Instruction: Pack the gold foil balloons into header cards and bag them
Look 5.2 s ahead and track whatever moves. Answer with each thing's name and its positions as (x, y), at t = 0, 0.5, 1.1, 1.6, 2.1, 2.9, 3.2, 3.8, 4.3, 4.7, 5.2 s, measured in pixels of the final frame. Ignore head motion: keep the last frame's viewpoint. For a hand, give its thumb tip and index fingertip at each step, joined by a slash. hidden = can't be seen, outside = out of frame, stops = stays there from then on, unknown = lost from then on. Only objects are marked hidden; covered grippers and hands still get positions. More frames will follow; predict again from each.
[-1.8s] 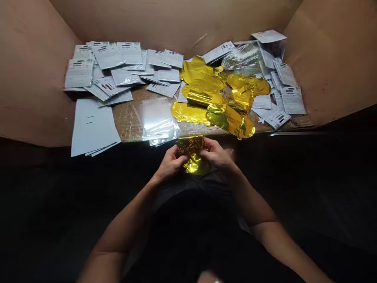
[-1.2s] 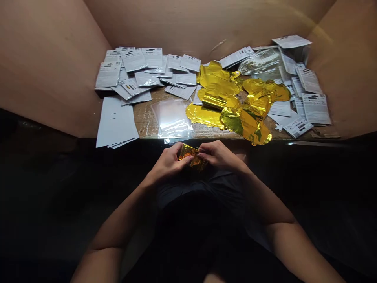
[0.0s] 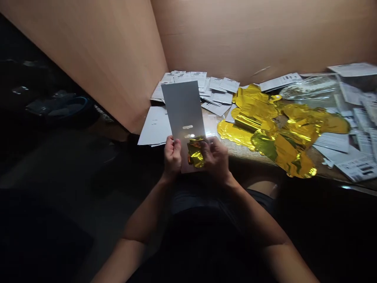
gold foil balloon: (197, 153) (219, 160) hidden hidden hidden hidden hidden hidden hidden hidden hidden
white header card: (186, 126) (214, 129) (240, 183) (233, 168) (232, 152) (204, 157) (214, 146) (223, 156) (234, 156) (233, 160) (228, 162)
clear plastic bag: (205, 129) (205, 129) (205, 129) (205, 129) (205, 129) (205, 129) (205, 129) (205, 129) (204, 130) (202, 129) (198, 116)
gold foil balloon: (295, 138) (295, 138) (295, 138) (295, 138) (308, 138) (279, 102) (319, 142) stops
left hand: (177, 139)/(178, 137) (211, 151)/(209, 145) (226, 173)/(228, 168) (229, 152)/(225, 155) (230, 150)/(222, 143) (203, 153)/(197, 150) (209, 141)/(207, 140) (216, 149)/(213, 145) (201, 129)/(192, 131) (192, 124)/(182, 123) (184, 104)/(185, 111)
right hand: (203, 143)/(202, 146) (223, 144)/(226, 151) (229, 164)/(235, 170) (235, 156)/(235, 162) (266, 139)/(264, 143) (278, 98)/(273, 103) unknown

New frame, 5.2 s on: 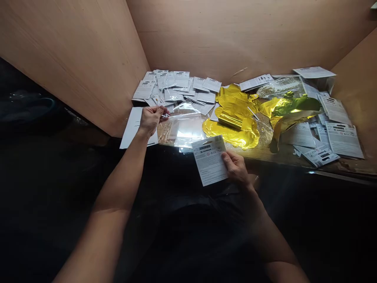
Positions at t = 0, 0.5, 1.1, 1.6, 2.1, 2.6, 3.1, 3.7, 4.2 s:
white header card: (210, 160) (204, 160) (213, 164) (213, 166) (225, 151) (232, 149) (231, 135) (231, 131) (230, 141)
clear plastic bag: (182, 116) (191, 138) (205, 153) (211, 161) (226, 151) (233, 149) (232, 135) (231, 131) (230, 141)
left hand: (166, 104)/(168, 111) (193, 132)/(198, 136) (207, 150)/(199, 140) (211, 151)/(206, 144) (229, 158)/(225, 153) (229, 164)/(232, 154) (229, 142)/(227, 145) (223, 140)/(223, 142) (226, 151)/(225, 150)
right hand: (222, 153)/(218, 159) (216, 151)/(213, 158) (224, 157)/(222, 148) (224, 160)/(225, 150) (230, 165)/(226, 170) (235, 158)/(233, 169) (236, 149)/(233, 151) (224, 145)/(223, 147) (237, 158)/(235, 157)

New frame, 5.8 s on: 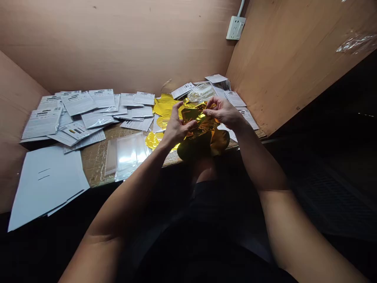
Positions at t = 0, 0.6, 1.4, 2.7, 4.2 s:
gold foil balloon: (199, 130) (182, 118) (183, 150) (183, 180) (173, 192)
left hand: (196, 121)/(186, 107) (166, 112)/(168, 114) (180, 163)/(183, 154) (186, 180)/(187, 178) (164, 199)/(167, 184)
right hand: (202, 112)/(209, 107) (191, 111)/(190, 110) (194, 150)/(193, 152) (187, 179)/(189, 175) (165, 193)/(168, 195)

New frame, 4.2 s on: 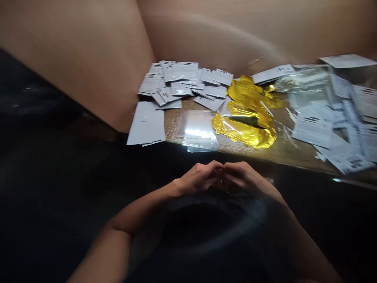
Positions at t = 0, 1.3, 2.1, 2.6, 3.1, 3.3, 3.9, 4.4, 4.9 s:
gold foil balloon: (223, 177) (192, 152) (244, 190) hidden hidden hidden hidden hidden hidden
white header card: (146, 123) (161, 116) (231, 177) (241, 158) (222, 140) (222, 141) (231, 160) (255, 164) (231, 174)
clear plastic bag: (199, 129) (199, 129) (199, 129) (199, 129) (199, 129) (199, 129) (199, 129) (193, 126) (216, 139)
thin white straw: hidden hidden hidden (282, 110) (258, 132) (247, 142) hidden hidden hidden
left hand: (219, 179)/(225, 168) (155, 125)/(155, 123) unknown
right hand: (222, 175)/(222, 178) (199, 145)/(202, 148) (238, 162)/(245, 169) (263, 135)/(255, 143) unknown

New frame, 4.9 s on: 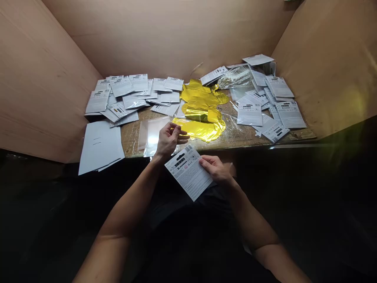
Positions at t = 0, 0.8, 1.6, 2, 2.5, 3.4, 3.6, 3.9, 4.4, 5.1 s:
white header card: (190, 172) (199, 168) (202, 181) (197, 178) (196, 160) (207, 146) (208, 147) (206, 146) (199, 132) (197, 133)
clear plastic bag: (176, 143) (187, 173) (190, 153) (193, 165) (194, 152) (207, 146) (208, 147) (205, 146) (199, 132) (197, 133)
left hand: (182, 125)/(178, 129) (184, 161)/(194, 166) (191, 164)/(193, 163) (190, 166)/(191, 164) (191, 154)/(187, 149) (205, 159)/(206, 149) (205, 158)/(205, 149) (206, 161)/(208, 153) (200, 137)/(199, 142) (197, 141)/(199, 142)
right hand: (199, 160)/(196, 165) (206, 157)/(203, 162) (208, 172)/(207, 177) (207, 170)/(206, 165) (206, 163)/(210, 154) (208, 156)/(207, 168) (210, 157)/(209, 167) (209, 156)/(210, 166) (203, 143)/(201, 146) (227, 140)/(227, 142)

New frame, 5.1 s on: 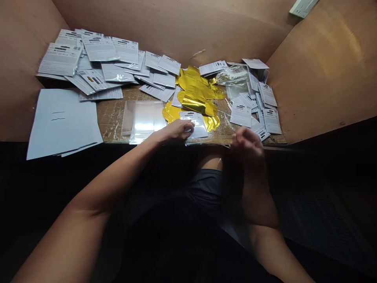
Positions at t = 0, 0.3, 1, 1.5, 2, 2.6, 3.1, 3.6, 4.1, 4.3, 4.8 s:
white header card: (194, 126) (195, 131) (251, 87) (245, 112) stops
clear plastic bag: (194, 126) (195, 131) (251, 87) (245, 112) stops
gold foil balloon: (196, 101) (196, 101) (196, 101) (196, 101) (195, 96) (211, 97) (185, 132) (181, 126) outside outside (183, 133)
gold foil balloon: hidden hidden hidden hidden hidden hidden hidden (187, 111) (193, 109) (199, 111) (199, 111)
left hand: (191, 133)/(193, 135) (193, 141)/(191, 143) (181, 131)/(182, 135) (184, 135)/(183, 138) (183, 108)/(184, 110) (211, 76)/(209, 78) (182, 149)/(184, 150) (184, 144)/(188, 138) outside/(135, 23) (163, 35)/(165, 51) (177, 141)/(179, 145)
right hand: (227, 136)/(224, 139) (204, 148)/(204, 147) (258, 93)/(261, 93) (219, 99)/(220, 103) (205, 92)/(203, 95) (224, 77)/(218, 81) (197, 151)/(192, 151) (197, 134)/(193, 134) (205, 97)/(206, 99) (225, 78)/(222, 82) (195, 141)/(193, 143)

